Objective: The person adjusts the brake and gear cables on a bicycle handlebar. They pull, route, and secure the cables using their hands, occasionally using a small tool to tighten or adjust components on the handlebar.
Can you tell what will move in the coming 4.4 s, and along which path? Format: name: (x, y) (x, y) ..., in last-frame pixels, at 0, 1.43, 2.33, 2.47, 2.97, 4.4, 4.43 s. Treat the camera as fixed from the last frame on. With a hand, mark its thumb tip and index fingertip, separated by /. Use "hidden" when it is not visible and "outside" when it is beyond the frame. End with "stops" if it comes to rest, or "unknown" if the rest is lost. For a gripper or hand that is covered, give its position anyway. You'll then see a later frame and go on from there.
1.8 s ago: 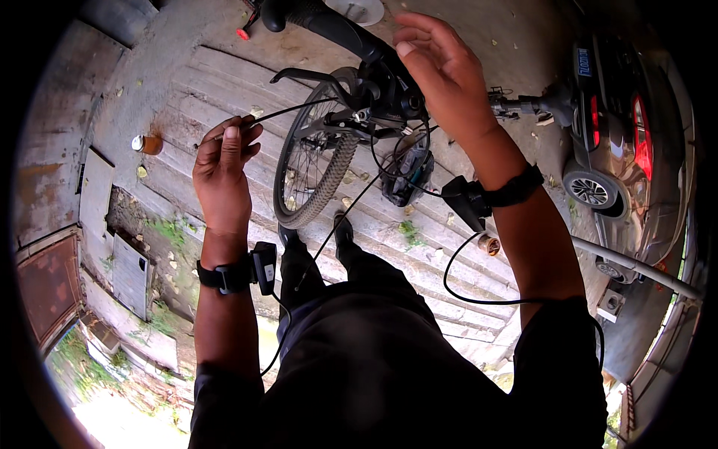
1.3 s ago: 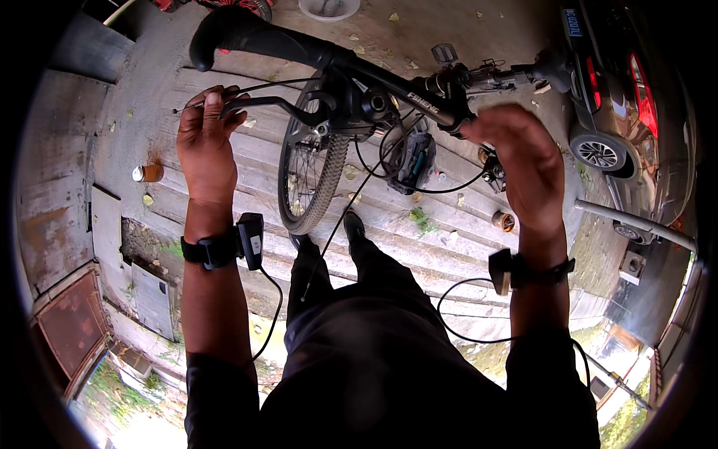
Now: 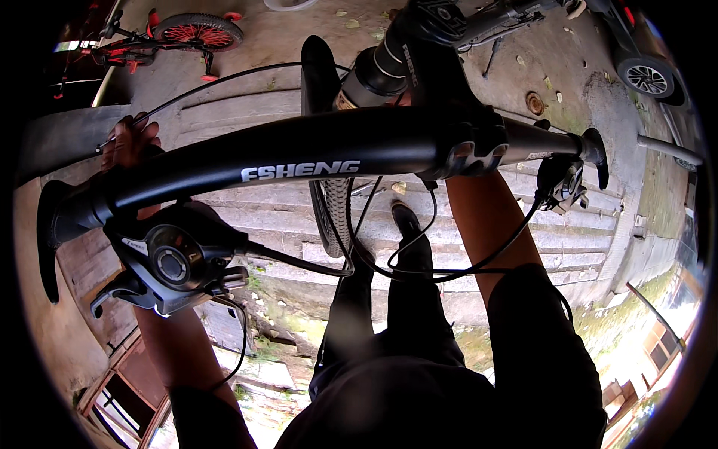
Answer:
black brake cable with metal tip: (224, 79) hidden hidden hidden (409, 150) (429, 181) (430, 181)
left hand: (118, 128)/(138, 124) (249, 102)/(256, 98) (250, 135)/(247, 124) (252, 137)/(248, 125) (283, 113)/(278, 101) (287, 122)/(288, 101) (287, 119)/(287, 101)
right hand: (415, 116)/(418, 102) (442, 117)/(428, 108) (449, 146)/(442, 147) (455, 165)/(449, 160) (455, 176)/(456, 159) (457, 203)/(450, 199) (457, 205)/(450, 199)

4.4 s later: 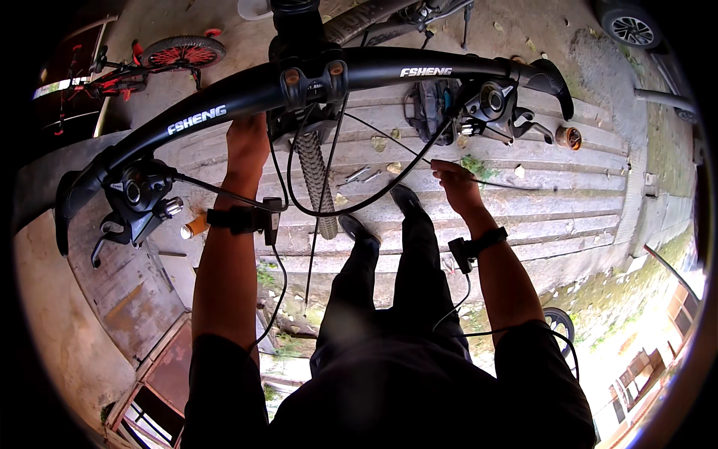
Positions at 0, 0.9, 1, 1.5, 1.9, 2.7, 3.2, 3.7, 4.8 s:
black brake cable with metal tip: (409, 152) (392, 146) (392, 145) (427, 130) (432, 129) (419, 135) (425, 128) (427, 129) (467, 142)
left hand: (259, 114)/(258, 99) (243, 266)/(253, 261) (249, 274)/(259, 268) (258, 279)/(269, 273) (258, 278)/(269, 271) (260, 284)/(273, 278) (260, 284)/(272, 280) (260, 284)/(271, 279) (301, 276)/(290, 264)
right hand: (440, 171)/(433, 167) (411, 170)/(407, 159) (414, 172)/(410, 158) (468, 148)/(454, 133) (485, 146)/(466, 131) (447, 164)/(436, 145) (457, 161)/(449, 142) (461, 163)/(452, 145) (505, 165)/(491, 150)

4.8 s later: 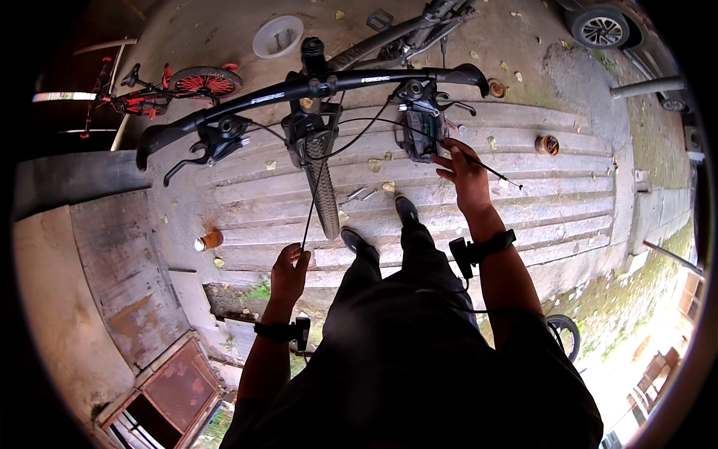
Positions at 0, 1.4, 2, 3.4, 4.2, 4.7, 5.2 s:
black brake cable with metal tip: (426, 136) (417, 150) (378, 180) (360, 136) (376, 111) (380, 109) (389, 122)
black brake cable with metal tip: (317, 180) (312, 166) (309, 175) (312, 143) (305, 140) (301, 147) (309, 158)
left hand: (306, 253)/(297, 246) (281, 236)/(280, 236) (290, 231)/(288, 225) (275, 171)/(289, 167) (306, 173)/(318, 175) (304, 176)/(309, 171) (312, 198)/(306, 191)
right hand: (455, 147)/(446, 141) (455, 147)/(443, 148) (384, 180)/(373, 176) (363, 162)/(359, 135) (394, 143)/(390, 139) (398, 148)/(399, 145) (408, 124)/(407, 122)

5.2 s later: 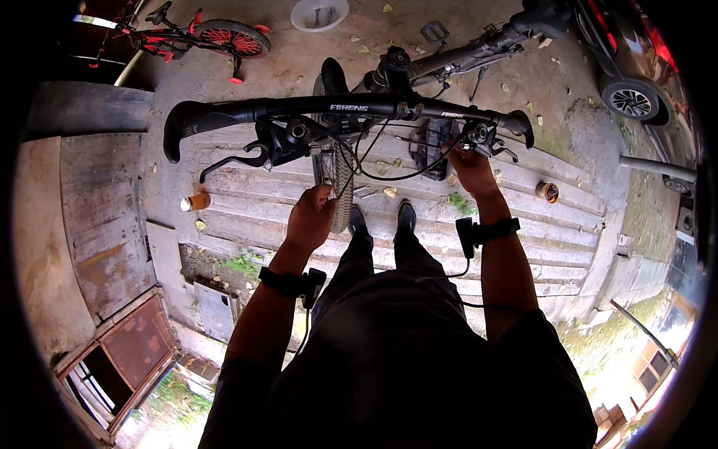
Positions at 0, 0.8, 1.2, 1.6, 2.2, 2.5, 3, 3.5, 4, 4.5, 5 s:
black brake cable with metal tip: (426, 144) (425, 144) (421, 142) (418, 143) (421, 137) (415, 135) (413, 135) (413, 136) (419, 136) (415, 140) (413, 131)
black brake cable with metal tip: (356, 168) (363, 194) (354, 201) (344, 195) (389, 209) (416, 194) (423, 162) (427, 160) (380, 190) (362, 185) (349, 189)
left hand: (334, 199)/(327, 189) (345, 253)/(347, 226) (320, 307)/(332, 258) (308, 262)/(314, 229) (295, 214)/(333, 217) (330, 174)/(363, 186) (346, 145)/(375, 152) (345, 144)/(374, 149) (334, 227)/(342, 223) (334, 259)/(337, 239) (298, 215)/(298, 200)
right hand: (445, 151)/(443, 149) (439, 151)/(436, 146) (433, 150)/(432, 145) (432, 150)/(431, 147) (433, 149)/(432, 147) (438, 145)/(436, 144) (441, 144)/(438, 141) (441, 144)/(439, 142) (442, 165)/(441, 161) (449, 168)/(448, 166) (435, 151)/(433, 149)

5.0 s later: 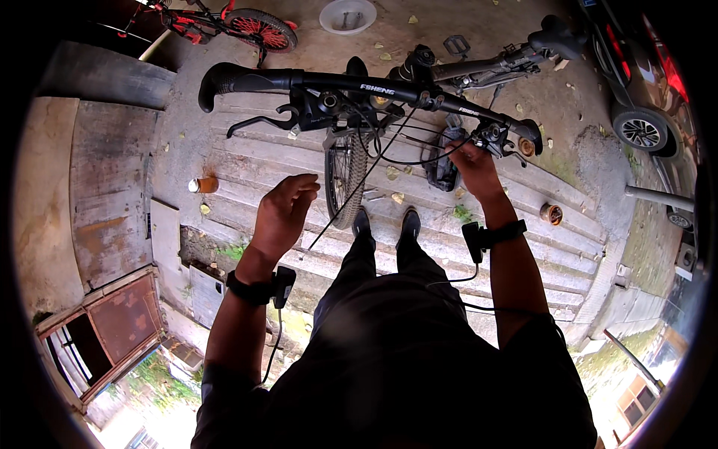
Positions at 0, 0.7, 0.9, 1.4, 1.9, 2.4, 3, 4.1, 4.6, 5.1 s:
black brake cable with metal tip: (430, 131) (404, 139) (401, 138) (380, 136) (374, 143) (369, 140) (364, 136) (343, 138) (341, 142) (342, 144)
left hand: (311, 193)/(314, 179) (359, 135)/(362, 131) (345, 139)/(352, 140) (318, 146)/(326, 149) (318, 150)/(323, 155) (312, 142)/(316, 150) (301, 130)/(305, 140) (277, 134)/(283, 139) (279, 138)/(286, 144) (282, 141)/(289, 147)
right hand: (449, 152)/(447, 151) (426, 146)/(428, 139) (434, 154)/(442, 137) (432, 227)/(437, 208) (431, 236)/(433, 218) (438, 239)/(442, 221) (440, 208)/(445, 192) (404, 173)/(409, 153) (378, 150)/(389, 147) (374, 148)/(386, 146)

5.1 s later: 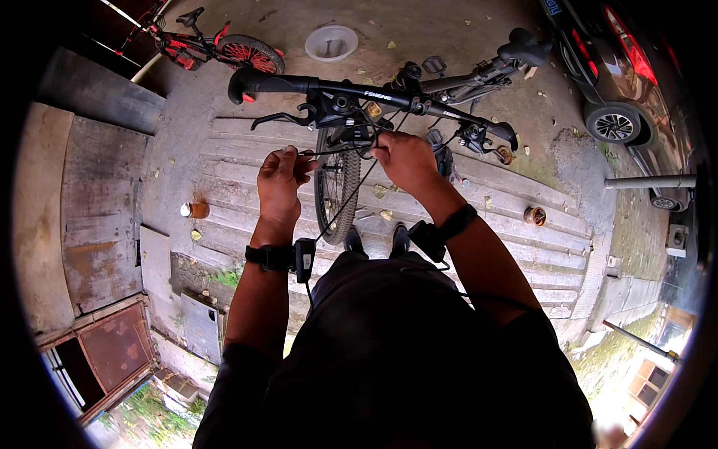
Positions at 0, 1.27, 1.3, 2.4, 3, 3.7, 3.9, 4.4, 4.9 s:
black brake cable with metal tip: (343, 150) (347, 150) (348, 150) (350, 147) (361, 143) (361, 142) (362, 142) (361, 141) hidden
right hand: (372, 153)/(382, 151) (469, 140)/(471, 132) (473, 141)/(476, 132) (458, 147)/(475, 115) (453, 153)/(475, 123) stops

